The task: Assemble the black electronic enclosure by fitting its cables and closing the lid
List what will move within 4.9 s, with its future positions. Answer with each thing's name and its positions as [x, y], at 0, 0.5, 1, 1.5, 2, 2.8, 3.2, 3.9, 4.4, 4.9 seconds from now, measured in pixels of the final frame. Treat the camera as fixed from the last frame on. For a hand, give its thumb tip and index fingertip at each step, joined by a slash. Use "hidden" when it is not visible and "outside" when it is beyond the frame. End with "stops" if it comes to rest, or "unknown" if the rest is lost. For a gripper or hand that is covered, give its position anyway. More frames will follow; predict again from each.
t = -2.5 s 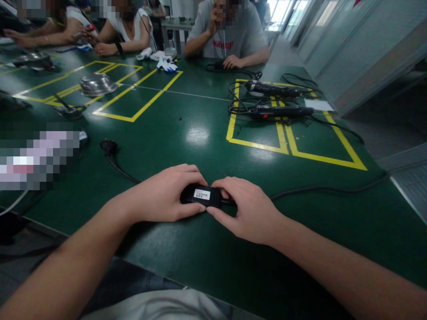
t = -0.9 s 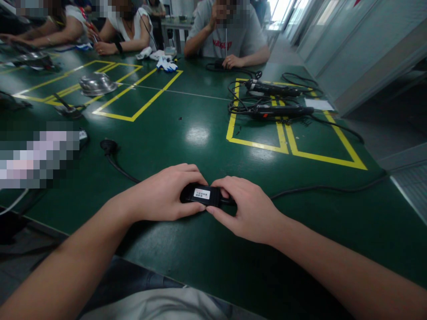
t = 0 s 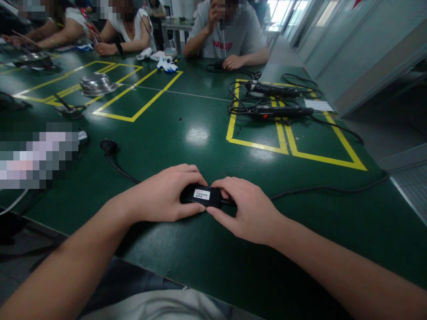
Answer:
black enclosure lid with white label: [202, 194] [201, 194] [202, 193] [193, 167] [192, 167] [192, 167] [192, 167] [201, 196] stops
left hand: [203, 206]/[207, 195] [204, 206]/[206, 195] [205, 206]/[208, 195] [194, 173]/[198, 160] [194, 201]/[187, 193] [183, 196]/[176, 200] [188, 190]/[182, 195] [200, 206]/[211, 194] [200, 207]/[207, 198] [200, 207]/[208, 197]
right hand: [209, 207]/[210, 196] [209, 207]/[209, 196] [209, 206]/[209, 196] [215, 200]/[215, 184] [217, 206]/[214, 197] [225, 198]/[226, 208] [224, 198]/[226, 207] [235, 199]/[222, 189] [215, 208]/[219, 201] [214, 207]/[219, 201]

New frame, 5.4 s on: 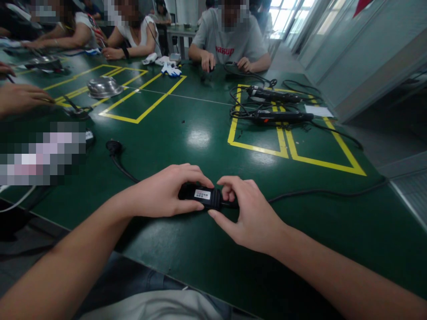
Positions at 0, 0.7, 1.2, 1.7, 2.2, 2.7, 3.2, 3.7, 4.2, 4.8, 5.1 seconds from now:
black enclosure lid with white label: [203, 195] [194, 170] [194, 170] [194, 170] [194, 170] [194, 169] [203, 198] stops
left hand: [204, 205]/[212, 191] [194, 178]/[200, 160] [188, 206]/[183, 200] [183, 199]/[180, 199] [185, 198]/[179, 201] [195, 176]/[198, 168] [204, 208]/[212, 197] [203, 211]/[210, 199] stops
right hand: [216, 208]/[219, 194] [222, 202]/[220, 197] [222, 206]/[219, 206] [228, 197]/[225, 205] [226, 198]/[227, 206] [232, 195]/[225, 193] [226, 208]/[219, 192] [214, 207]/[219, 203] stops

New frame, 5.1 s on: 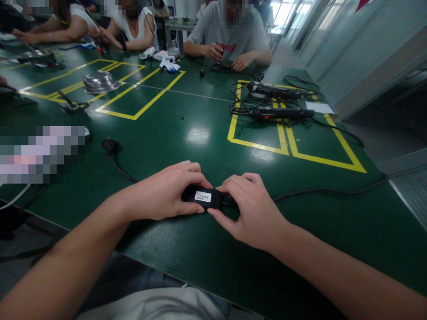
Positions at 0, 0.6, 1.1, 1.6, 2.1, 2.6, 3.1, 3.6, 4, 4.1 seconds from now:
black enclosure lid with white label: [203, 196] [203, 196] [203, 196] [203, 196] [195, 167] stops
left hand: [201, 208]/[208, 196] [202, 208]/[208, 196] [203, 207]/[209, 196] [204, 207]/[210, 195] [196, 174]/[203, 162] [199, 179]/[196, 169] [193, 207]/[188, 192] [187, 190]/[187, 189] [184, 193]/[182, 196] [183, 192]/[181, 196]
right hand: [212, 204]/[217, 199] [213, 204]/[218, 199] [212, 204]/[217, 199] [211, 205]/[217, 199] [218, 202]/[217, 190] [220, 203]/[219, 202] [219, 204]/[217, 204] [225, 197]/[221, 202] stops

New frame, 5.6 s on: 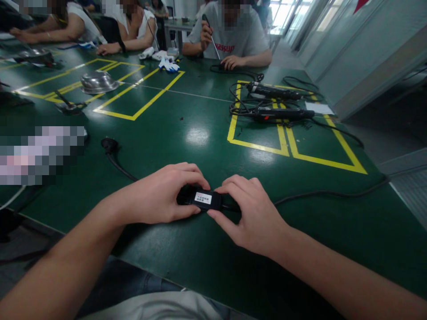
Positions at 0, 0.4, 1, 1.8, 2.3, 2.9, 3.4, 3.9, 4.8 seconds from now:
black enclosure lid with white label: [204, 198] [203, 198] [203, 198] [203, 198] [200, 171] [194, 166] stops
left hand: [198, 206]/[207, 197] [197, 209]/[205, 198] [197, 209]/[204, 198] [197, 208]/[205, 197] [196, 180]/[202, 168] [192, 172]/[198, 163] [195, 207]/[186, 196] [194, 207]/[189, 193] [188, 195]/[183, 198]
right hand: [212, 208]/[214, 200] [212, 208]/[215, 202] [212, 208]/[216, 202] [211, 208]/[214, 203] [217, 202]/[223, 187] [220, 200]/[223, 195] [218, 210]/[217, 207] [216, 208]/[220, 205] [224, 200]/[226, 210]

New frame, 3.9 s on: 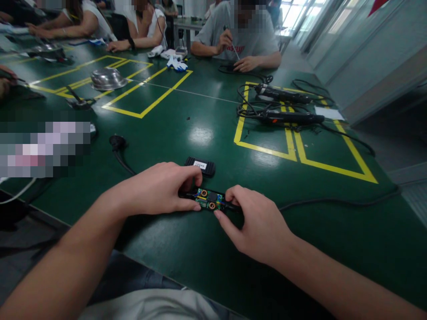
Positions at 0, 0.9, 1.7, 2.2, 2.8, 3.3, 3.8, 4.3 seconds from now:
black enclosure lid with white label: [200, 166] [200, 166] [200, 166] [200, 168] [209, 197] stops
left hand: [198, 208]/[194, 194] [193, 196]/[187, 198] [197, 180]/[196, 181] [198, 173]/[207, 164] [205, 207]/[217, 195] [204, 208]/[214, 196] stops
right hand: [219, 209]/[224, 207] [229, 202]/[230, 212] [226, 203]/[227, 210] [226, 200]/[227, 211] [217, 208]/[219, 198] stops

